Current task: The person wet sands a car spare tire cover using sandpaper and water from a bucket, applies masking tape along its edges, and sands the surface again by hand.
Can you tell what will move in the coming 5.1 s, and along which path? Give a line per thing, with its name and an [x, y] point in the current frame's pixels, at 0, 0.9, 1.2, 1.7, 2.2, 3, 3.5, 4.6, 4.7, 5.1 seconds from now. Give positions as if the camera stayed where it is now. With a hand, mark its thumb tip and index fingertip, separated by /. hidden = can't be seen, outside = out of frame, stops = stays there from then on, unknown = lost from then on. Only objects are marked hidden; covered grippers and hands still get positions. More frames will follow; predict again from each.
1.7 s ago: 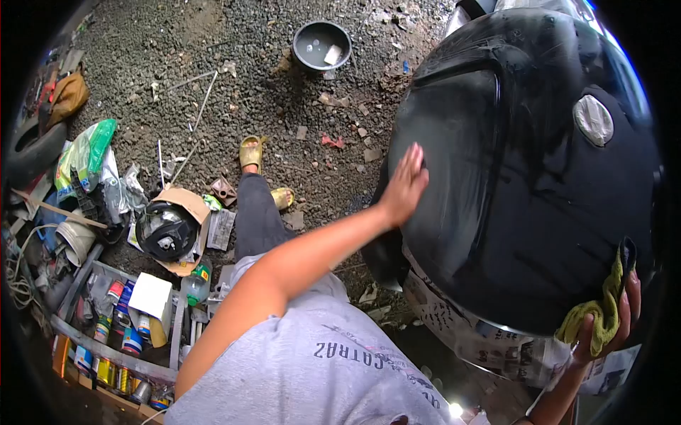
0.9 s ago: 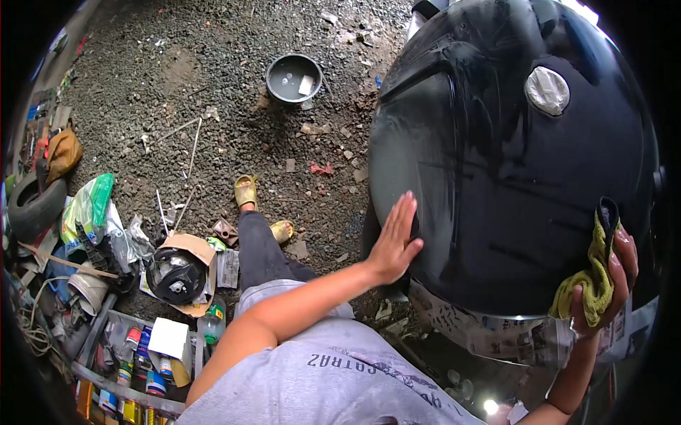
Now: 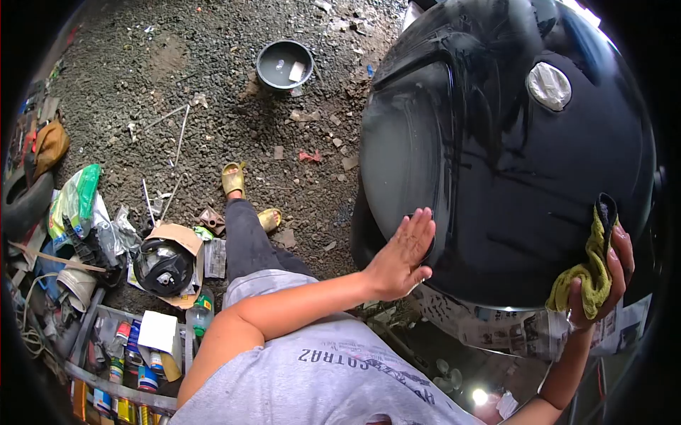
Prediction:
dark sandpaper piece: [417, 240] [422, 268] [429, 215] [414, 284] [425, 274] [420, 190] hidden hidden [421, 239] [431, 121]
left hand: [430, 271]/[434, 223] [434, 295]/[447, 252] [444, 240]/[448, 192] [428, 308]/[438, 266] [433, 300]/[446, 260] [433, 205]/[451, 168] [415, 258]/[450, 230] [447, 223]/[446, 176] [436, 262]/[440, 216] [441, 139]/[438, 107]

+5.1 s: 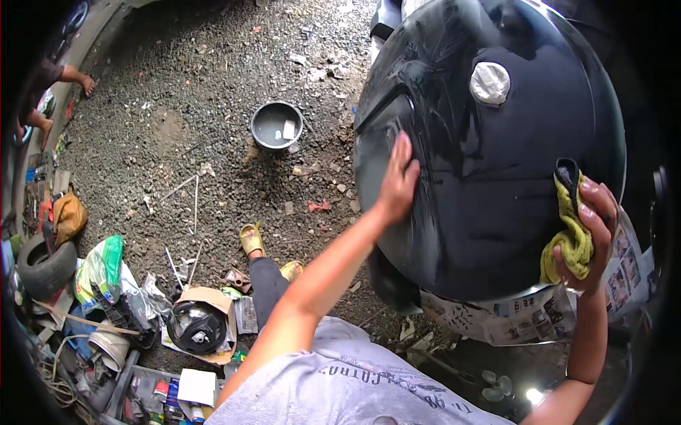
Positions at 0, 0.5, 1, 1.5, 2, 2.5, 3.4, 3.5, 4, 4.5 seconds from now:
yellow cloth: [571, 234] [572, 227] [570, 222] [569, 226] [569, 224] [569, 224] [569, 223] [568, 223] [560, 235] [562, 245]
dark sandpaper piece: [403, 153] [395, 114] [403, 113] [394, 119] [397, 115] [404, 112] [402, 111] [404, 130] [407, 244] [406, 254]
left hand: [416, 166]/[407, 138] [400, 121]/[395, 106] [409, 115]/[405, 100] [397, 117]/[391, 106] [405, 120]/[398, 105] [416, 119]/[405, 96] [414, 121]/[405, 99] [424, 202]/[413, 168] [425, 255]/[413, 219] [418, 270]/[410, 235]
right hand: [563, 244]/[583, 207] [563, 239]/[585, 208] [563, 236]/[584, 209] [562, 242]/[582, 213] [560, 239]/[581, 208] [563, 240]/[583, 209] [564, 235]/[584, 207] [565, 233]/[583, 203] [558, 242]/[566, 219] [564, 246]/[574, 230]

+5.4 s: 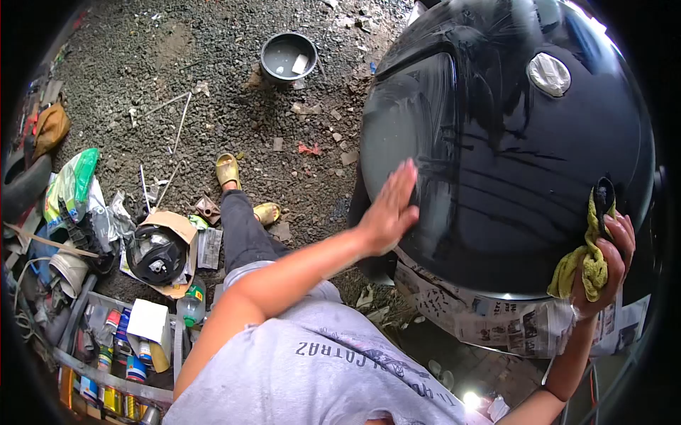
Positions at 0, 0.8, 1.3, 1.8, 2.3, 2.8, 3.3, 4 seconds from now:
dark sandpaper piece: hidden hidden hidden [401, 203] [374, 182] [364, 158] hidden hidden
left hand: [416, 213]/[414, 171] [436, 213]/[435, 164] [442, 259]/[447, 206] [413, 222]/[408, 182] [381, 183]/[372, 160] [373, 157]/[363, 147] [382, 145]/[373, 129] [399, 150]/[387, 128]
right hand: [587, 254]/[601, 239] [587, 254]/[603, 237] [588, 254]/[604, 238] [588, 251]/[604, 235] [588, 254]/[605, 235] [592, 259]/[604, 239] [592, 261]/[606, 240] [599, 259]/[612, 229]

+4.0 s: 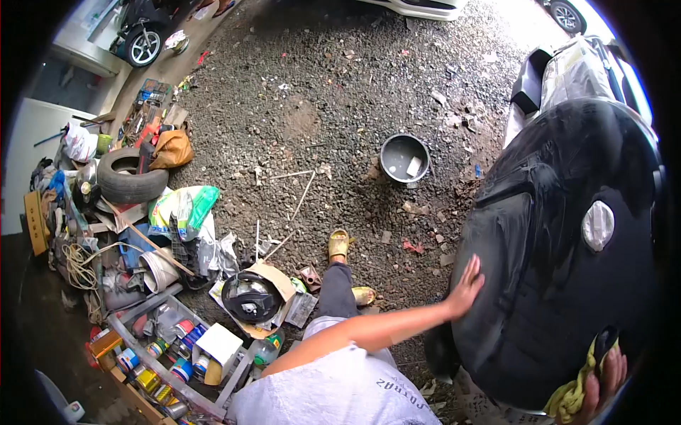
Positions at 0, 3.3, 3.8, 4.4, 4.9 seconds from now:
yellow cloth: [577, 389] hidden [590, 365] [588, 370] [597, 352]
dark sandpaper piece: hidden hidden hidden [510, 218] [487, 217]

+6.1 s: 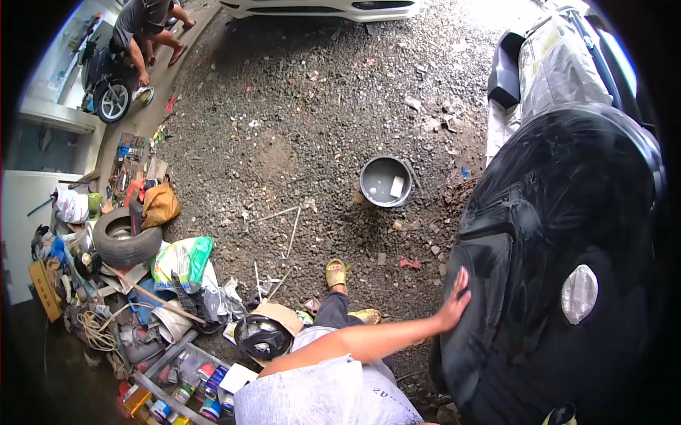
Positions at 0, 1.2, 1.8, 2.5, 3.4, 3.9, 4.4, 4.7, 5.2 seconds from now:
yellow cloth: [560, 416] outside outside outside outside outside outside outside outside
dark sandpaper piece: [462, 289] hidden hidden hidden hidden hidden hidden [438, 394] [388, 356]
left hand: [468, 292]/[465, 269] [462, 307]/[460, 284] [458, 316]/[457, 294] [461, 272]/[454, 256] [449, 295]/[445, 281] [456, 329]/[448, 307] [471, 334]/[466, 310] [440, 402]/[454, 379] [383, 362]/[398, 361]

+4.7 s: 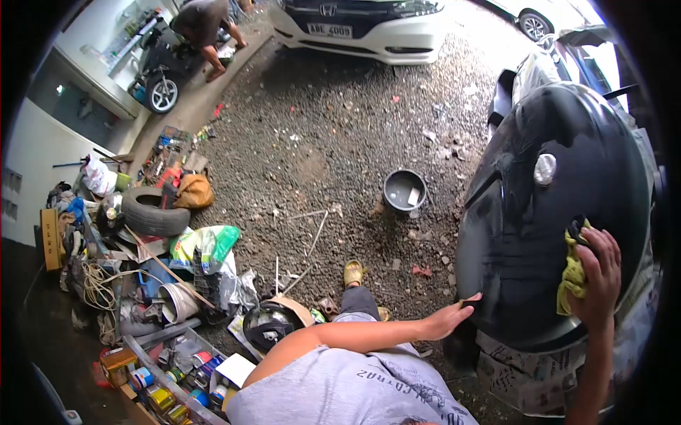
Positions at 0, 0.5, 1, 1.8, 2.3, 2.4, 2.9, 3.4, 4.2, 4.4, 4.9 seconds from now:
yellow cloth: [572, 272] [574, 267] [379, 160] [378, 130] [423, 183] [417, 196] [386, 187] [397, 191] [396, 210] [395, 215] [394, 228]
dark sandpaper piece: [466, 304] [421, 242] [367, 147] [399, 119] [437, 184] [433, 199] [400, 188] [406, 197] [406, 204] [408, 206] [413, 239]
dark gray bucket: [404, 190] [404, 190] [404, 190] [404, 190] [404, 190] [404, 190] [404, 190] [404, 190] [404, 191] [404, 192] [405, 225]
left hand: [471, 306]/[478, 292] [419, 240]/[428, 255] [364, 145]/[376, 159] [380, 113]/[387, 125] [406, 150]/[405, 157] [385, 158]/[384, 159] [366, 157]/[359, 161] [391, 190]/[391, 188] [407, 176]/[409, 170] [407, 175]/[405, 170] [404, 206]/[402, 205]
right hand: [575, 278]/[584, 249] [577, 272]/[588, 244] [386, 152]/[404, 143] [412, 122]/[401, 129] [437, 188]/[428, 180] [431, 201]/[423, 193] [399, 186]/[394, 190] [408, 198]/[406, 202] [408, 205]/[400, 208] [410, 207]/[402, 210] [412, 239]/[407, 242]

